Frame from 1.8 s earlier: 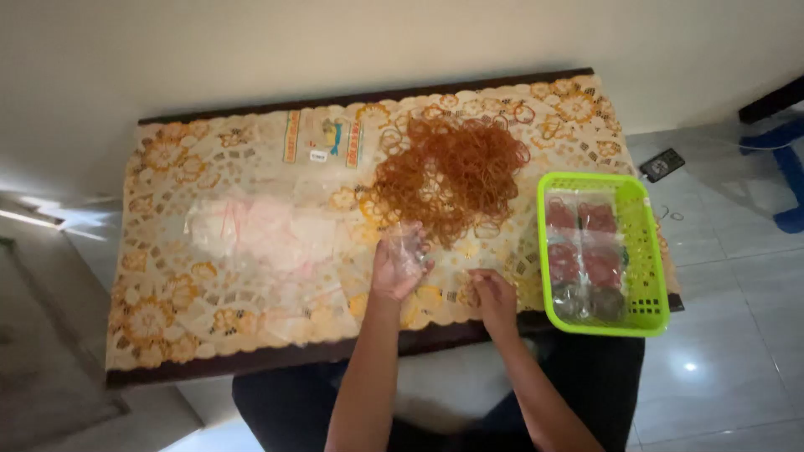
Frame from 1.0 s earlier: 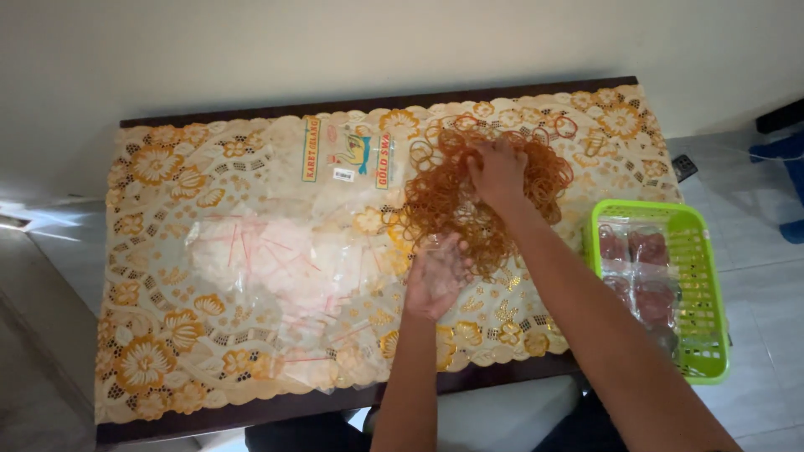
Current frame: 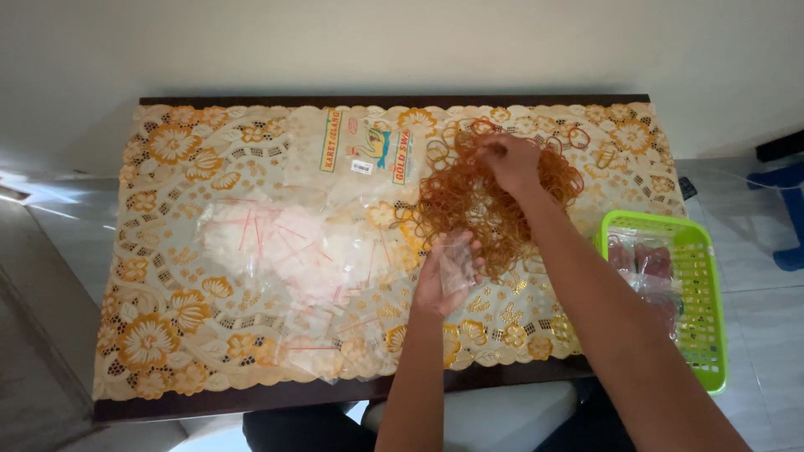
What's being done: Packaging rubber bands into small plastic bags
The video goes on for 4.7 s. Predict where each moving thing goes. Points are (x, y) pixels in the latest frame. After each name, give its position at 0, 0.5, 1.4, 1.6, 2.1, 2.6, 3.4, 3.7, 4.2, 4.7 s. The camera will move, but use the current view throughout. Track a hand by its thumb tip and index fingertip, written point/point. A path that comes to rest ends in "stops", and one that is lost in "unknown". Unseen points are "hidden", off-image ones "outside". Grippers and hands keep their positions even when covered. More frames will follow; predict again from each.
small clear plastic bag: (457, 266) (456, 268) (455, 268) (457, 268) (453, 267) (484, 312) (500, 366) (510, 372) (495, 358) (500, 363)
small bunch of red rubber bands: hidden hidden (479, 156) (473, 157) (490, 171) (536, 344) (532, 352) (532, 355) (522, 361) (528, 367)
left hand: (435, 242)/(470, 233) (437, 245)/(470, 236) (434, 244)/(468, 237) (436, 246)/(470, 237) (434, 248)/(468, 237) (458, 289)/(504, 283) (494, 339)/(524, 339) (500, 343)/(536, 345) (477, 335)/(517, 327) (485, 339)/(522, 337)
right hand: (477, 151)/(480, 145) (472, 160)/(470, 160) (473, 160)/(470, 156) (467, 162)/(471, 156) (499, 166)/(498, 174) (543, 346)/(536, 338) (545, 341)/(535, 339) (549, 341)/(540, 339) (543, 366)/(524, 363) (537, 366)/(533, 376)

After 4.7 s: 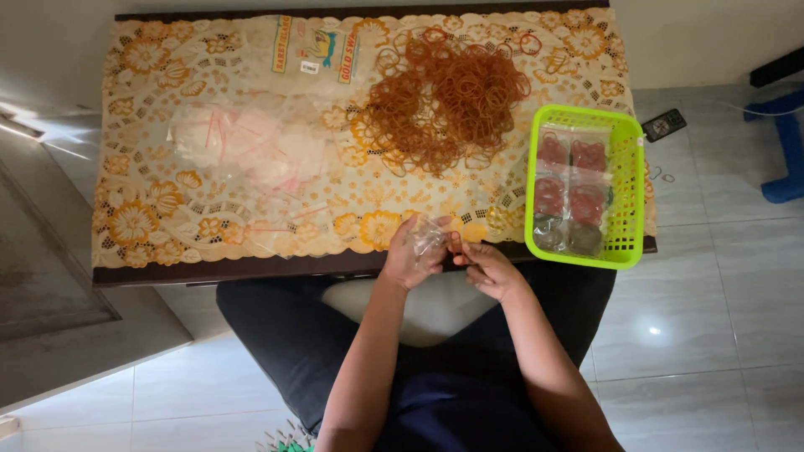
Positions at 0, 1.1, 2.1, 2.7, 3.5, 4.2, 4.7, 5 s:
small clear plastic bag: (427, 239) (423, 243) (415, 231) (417, 228) (420, 225) (417, 224) (410, 241) (411, 245)
small bunch of red rubber bands: (455, 245) (479, 240) (422, 201) (420, 193) (419, 184) (421, 187) (412, 206) (413, 210)
left hand: (413, 216)/(448, 217) (407, 213)/(446, 219) (401, 199)/(428, 208) (405, 198)/(428, 212) (413, 200)/(434, 210) (405, 199)/(442, 205) (409, 197)/(420, 216) (406, 193)/(415, 216)
right hand: (463, 244)/(459, 252) (485, 231)/(480, 233) (425, 209)/(424, 206) (425, 199)/(425, 204) (422, 192)/(422, 198) (424, 194)/(426, 197) (417, 214)/(414, 214) (420, 218)/(417, 214)

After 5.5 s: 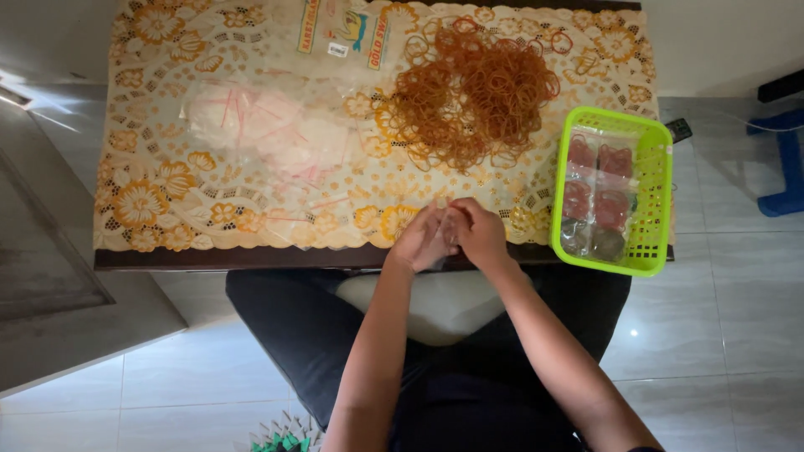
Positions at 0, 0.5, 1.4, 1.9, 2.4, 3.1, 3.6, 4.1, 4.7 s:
left hand: (435, 201)/(456, 219) (448, 207)/(470, 226) (452, 216)/(474, 232) (447, 204)/(459, 223) (447, 207)/(456, 225) (444, 204)/(464, 223) (442, 209)/(455, 232) (447, 206)/(458, 217) (417, 200)/(461, 207)
right hand: (452, 210)/(450, 208) (457, 207)/(461, 205) (461, 228)/(464, 227) (457, 221)/(455, 237) (447, 209)/(436, 217) (453, 210)/(441, 204) (448, 215)/(442, 218) (432, 248)/(443, 238) (474, 221)/(469, 231)

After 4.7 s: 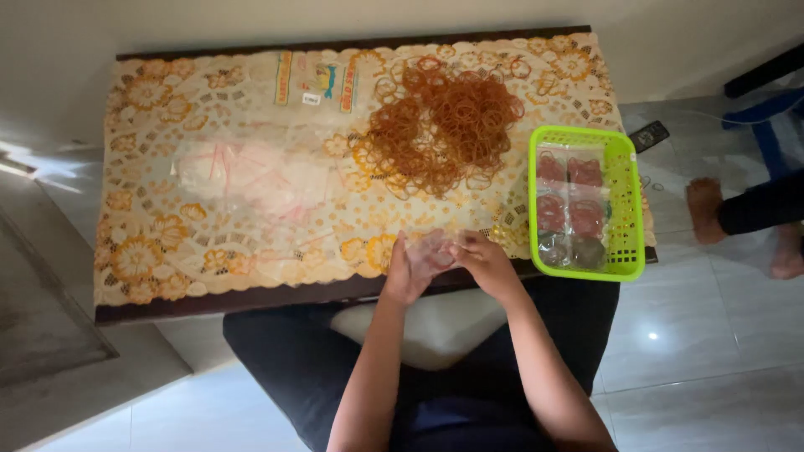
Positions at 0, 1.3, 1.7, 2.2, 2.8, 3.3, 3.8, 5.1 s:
small clear plastic bag: (431, 252) (454, 249) (457, 251) (455, 249) (436, 283) (430, 277) (428, 243) (419, 218)
small bunch of red rubber bands: hidden (447, 250) (447, 253) (444, 251) (431, 293) (425, 288) (422, 250) (415, 230)
left hand: (398, 231)/(441, 233) (450, 250)/(449, 252) (448, 248)/(444, 251) (444, 246)/(439, 250) (425, 243)/(446, 261) (430, 249)/(447, 263) (418, 218)/(444, 229) (397, 193)/(436, 199)
right hand: (450, 246)/(448, 255) (469, 238)/(469, 234) (471, 237)/(471, 234) (471, 236)/(469, 234) (447, 261)/(443, 267) (438, 265)/(444, 274) (450, 223)/(445, 199) (467, 129)/(473, 129)

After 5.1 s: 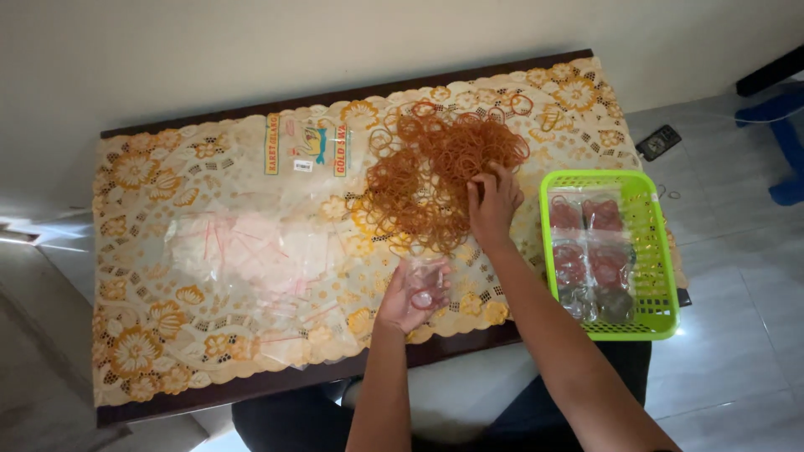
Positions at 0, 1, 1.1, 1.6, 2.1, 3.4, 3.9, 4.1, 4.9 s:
small clear plastic bag: (426, 284) (431, 281) (430, 280) (420, 276) (421, 282) (420, 312) (409, 307) (412, 313) (418, 317)
small bunch of red rubber bands: (423, 298) (427, 296) (428, 295) (419, 288) (420, 292) (418, 324) (410, 319) (411, 325) (416, 328)
small bunch of red rubber bands: hidden (500, 150) (499, 138) (478, 111) (483, 109) (449, 305) (439, 313) (441, 327) (458, 321)
left hand: (400, 259)/(443, 261) (405, 256)/(445, 258) (405, 256)/(447, 257) (396, 263)/(436, 255) (394, 266)/(439, 261) (392, 291)/(432, 281) (379, 286)/(420, 275) (383, 286)/(425, 277) (395, 288)/(436, 280)
right hand: (470, 182)/(476, 181) (495, 146)/(502, 144) (491, 137)/(496, 135) (474, 108)/(476, 118) (489, 114)/(476, 118) (454, 303)/(450, 294) (463, 309)/(448, 302) (452, 328)/(439, 329) (465, 325)/(463, 323)

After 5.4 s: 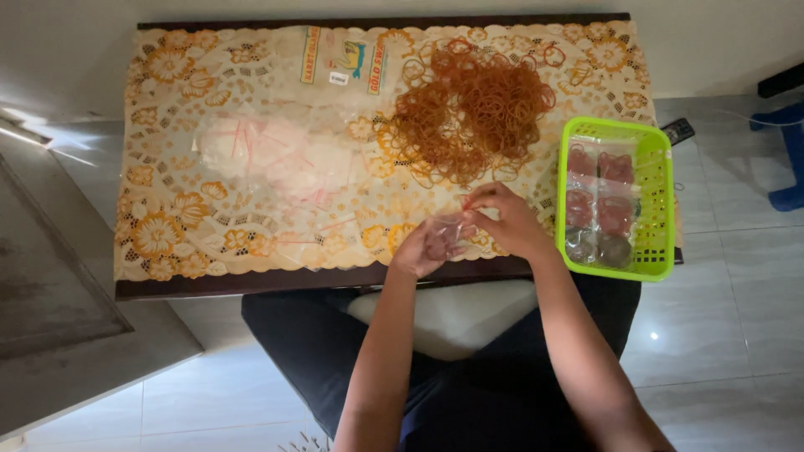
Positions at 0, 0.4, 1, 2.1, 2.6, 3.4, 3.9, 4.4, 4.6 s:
small bunch of red rubber bands: (467, 205) (453, 210) (449, 222) hidden hidden hidden hidden hidden hidden
left hand: (431, 215)/(460, 212) (433, 214)/(448, 222) (435, 204)/(450, 221) (463, 231)/(456, 224) (461, 238)/(449, 235) (468, 234)/(461, 228) stops
right hand: (464, 213)/(467, 208) (455, 220)/(456, 216) (450, 224)/(452, 226) (475, 223)/(462, 222) (486, 221)/(477, 202) (471, 222)/(465, 217) (470, 236)/(468, 229) stops

